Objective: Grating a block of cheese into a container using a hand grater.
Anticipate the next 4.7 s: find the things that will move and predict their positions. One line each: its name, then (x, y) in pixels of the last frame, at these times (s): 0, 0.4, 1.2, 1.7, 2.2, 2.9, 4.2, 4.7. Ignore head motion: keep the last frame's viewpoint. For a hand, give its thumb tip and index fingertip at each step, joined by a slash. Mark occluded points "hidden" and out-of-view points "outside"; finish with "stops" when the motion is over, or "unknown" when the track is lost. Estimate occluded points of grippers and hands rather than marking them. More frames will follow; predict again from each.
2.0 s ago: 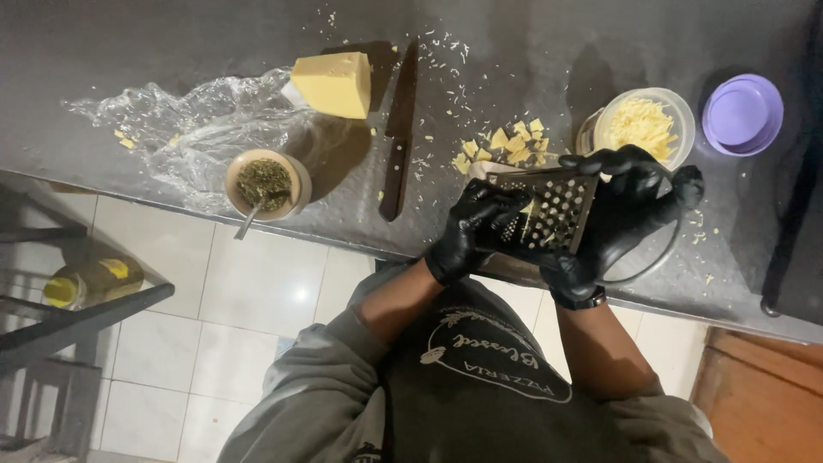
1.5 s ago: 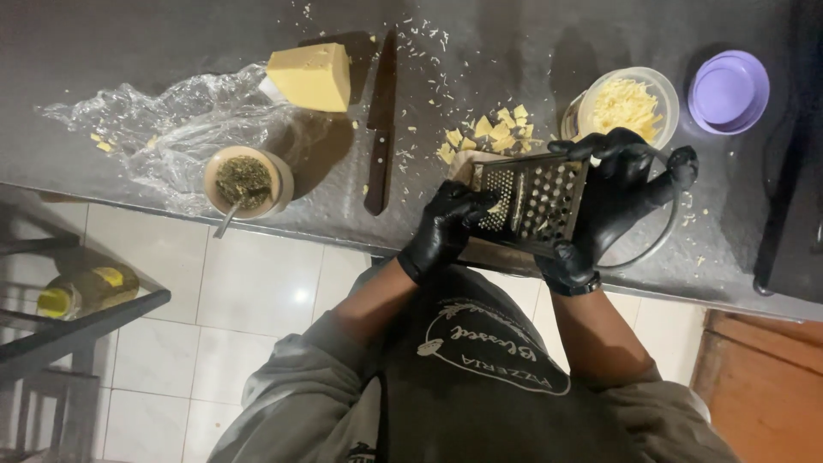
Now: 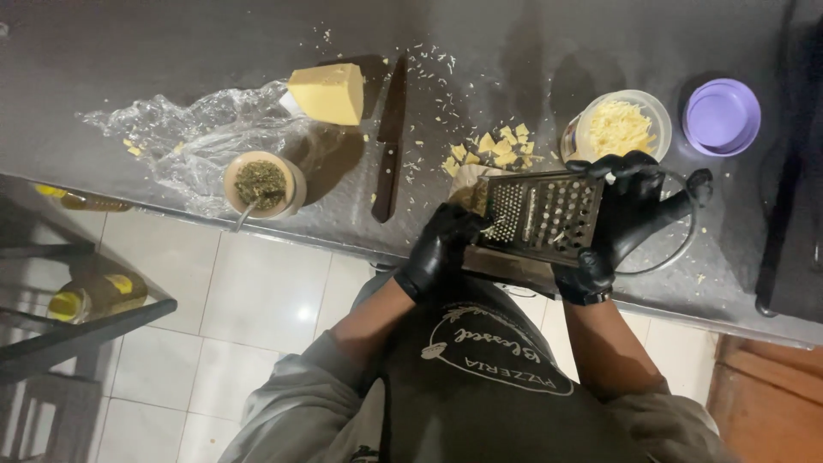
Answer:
small piece of cheese: (486, 230) (508, 201) (482, 238) (512, 199) (511, 211) (478, 219) (493, 235) (520, 218)
left hand: (472, 229)/(487, 216) (496, 209)/(505, 189) (475, 241)/(485, 225) (499, 206)/(510, 188) (495, 219)/(507, 206) (464, 224)/(485, 212) (474, 233)/(485, 228) (505, 239)/(512, 214)
right hand: (673, 197)/(689, 160) (590, 185)/(671, 180) (617, 183)/(681, 176) (587, 214)/(678, 176) (581, 192)/(686, 188) (659, 189)/(631, 153) (632, 199)/(684, 193) (565, 239)/(674, 201)

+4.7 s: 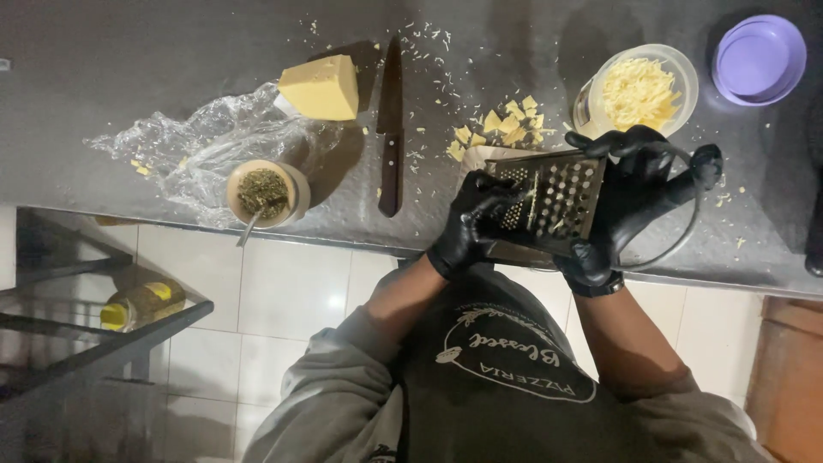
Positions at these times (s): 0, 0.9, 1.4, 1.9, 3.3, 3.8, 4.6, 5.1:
small piece of cheese: (527, 193) (502, 199) (495, 199) (515, 193) (491, 196) (540, 192) (517, 213) (509, 195)
left hand: (513, 217)/(519, 189) (483, 207)/(495, 187) (474, 197)/(481, 183) (505, 213)/(522, 194) (483, 197)/(487, 180) (509, 184)/(518, 170) (496, 217)/(503, 187) (499, 206)/(514, 190)
right hand: (575, 216)/(699, 160) (633, 168)/(732, 162) (583, 203)/(704, 161) (560, 192)/(699, 177) (721, 184)/(640, 164) (704, 168)/(635, 169) (627, 169)/(730, 171) (662, 181)/(704, 147)

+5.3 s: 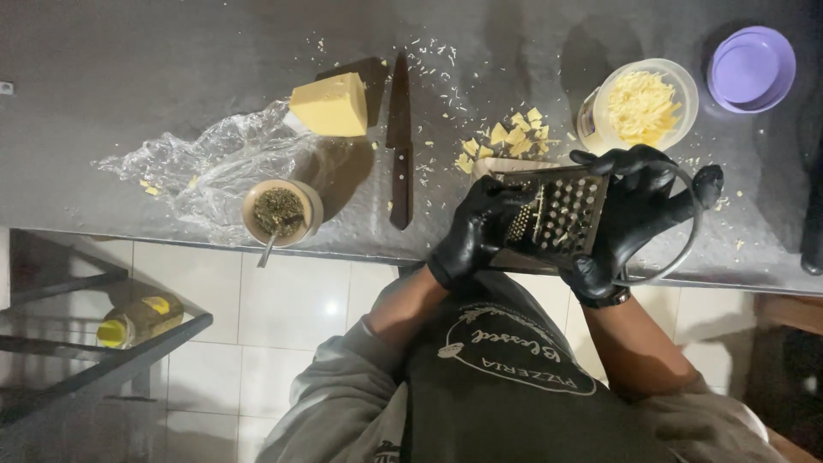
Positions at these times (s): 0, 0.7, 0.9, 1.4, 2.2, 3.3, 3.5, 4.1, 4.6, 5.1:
metal box grater with loop handle: (556, 213) (555, 208) (550, 208) (554, 212) (550, 210) (555, 211) (555, 207) (530, 210) stops
small piece of cheese: (527, 202) (500, 212) (499, 219) (508, 217) (502, 189) (515, 212) (506, 221) hidden hidden hidden
left hand: (509, 205)/(523, 188) (487, 216)/(496, 180) (486, 216)/(492, 220) (502, 212)/(519, 199) (494, 206)/(495, 187) (500, 223)/(516, 210) (480, 215)/(490, 185) (534, 227)/(552, 208) (522, 225)/(538, 203) (522, 220)/(533, 212)
right hand: (578, 202)/(713, 174) (618, 197)/(726, 182) (622, 175)/(713, 170) (574, 189)/(699, 180) (706, 180)/(637, 154) (598, 183)/(720, 182) (600, 174)/(733, 176) (630, 156)/(606, 138) (641, 163)/(608, 134) (637, 170)/(618, 141)

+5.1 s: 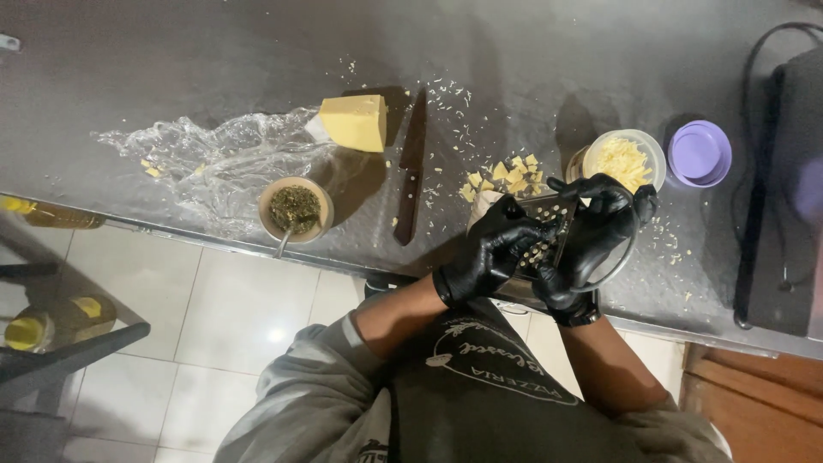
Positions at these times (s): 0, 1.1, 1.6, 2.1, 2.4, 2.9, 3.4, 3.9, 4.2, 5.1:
small piece of cheese: hidden hidden hidden (514, 235) (537, 212) (512, 219) (523, 237) (464, 183) (451, 165) (524, 219)
left hand: (533, 244)/(545, 236) (526, 242)/(540, 228) (528, 248)/(539, 241) (485, 226)/(496, 229) (526, 221)/(536, 201) (526, 233)/(534, 206) (518, 243)/(541, 225) (473, 188)/(479, 181) (458, 172)/(462, 157) (508, 228)/(515, 213)
right hand: (640, 208)/(621, 184) (642, 206)/(623, 180) (651, 207)/(597, 191) (664, 204)/(622, 185) (604, 191)/(666, 176) (647, 205)/(658, 176) (654, 204)/(614, 170) (554, 257)/(667, 199) (565, 254)/(676, 199) (567, 258)/(689, 202)

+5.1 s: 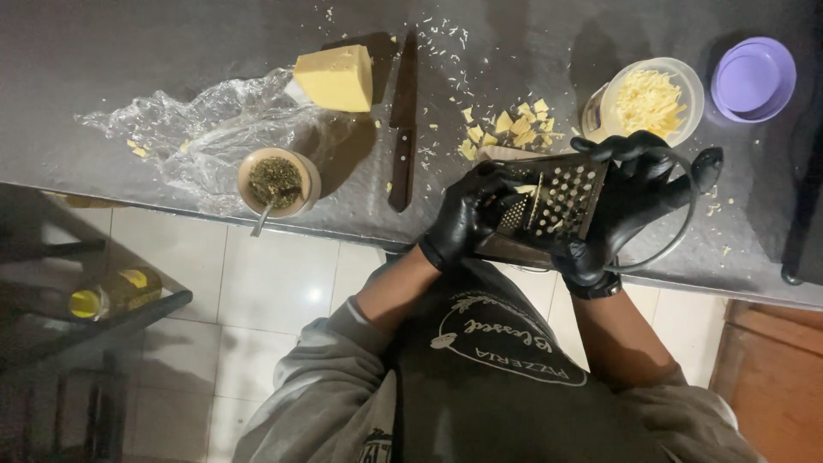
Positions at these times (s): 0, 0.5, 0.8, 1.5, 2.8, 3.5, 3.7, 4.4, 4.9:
small piece of cheese: (525, 189) (515, 203) (514, 210) (514, 203) (529, 197) (502, 182) (527, 189) (500, 216) (532, 200)
left hand: (508, 199)/(515, 183) (499, 197)/(519, 190) (500, 209)/(510, 198) (501, 198)/(508, 196) (501, 219)/(507, 192) (498, 199)/(497, 185) (504, 210)/(512, 193) (484, 217)/(492, 205) (515, 217)/(526, 199)
right hand: (562, 232)/(711, 164) (573, 221)/(714, 168) (598, 172)/(709, 162) (553, 196)/(706, 138) (626, 173)/(720, 171) (552, 215)/(701, 162) (587, 183)/(711, 157) (625, 168)/(713, 171) (622, 176)/(722, 176)

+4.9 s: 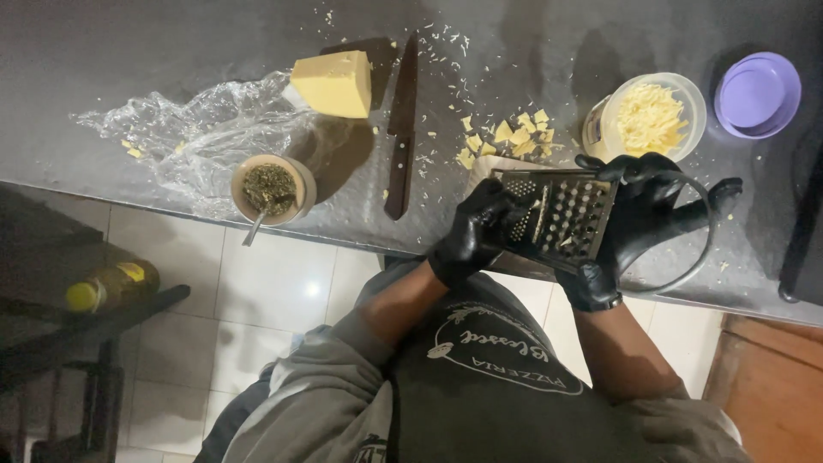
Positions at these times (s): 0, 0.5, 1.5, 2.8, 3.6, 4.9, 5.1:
small piece of cheese: (532, 206) (507, 219) (502, 217) (514, 206) (498, 217) (526, 211) (516, 215)
left hand: (515, 223)/(527, 204) (489, 223)/(497, 225) (482, 228)/(503, 212) (497, 218)/(504, 212) (483, 223)/(499, 214) (505, 213)/(517, 203) (499, 227)/(507, 224)
right hand: (625, 184)/(726, 187) (589, 187)/(717, 183) (598, 201)/(729, 175) (552, 253)/(701, 180) (563, 247)/(706, 184) (614, 206)/(712, 190) (617, 233)/(733, 177)

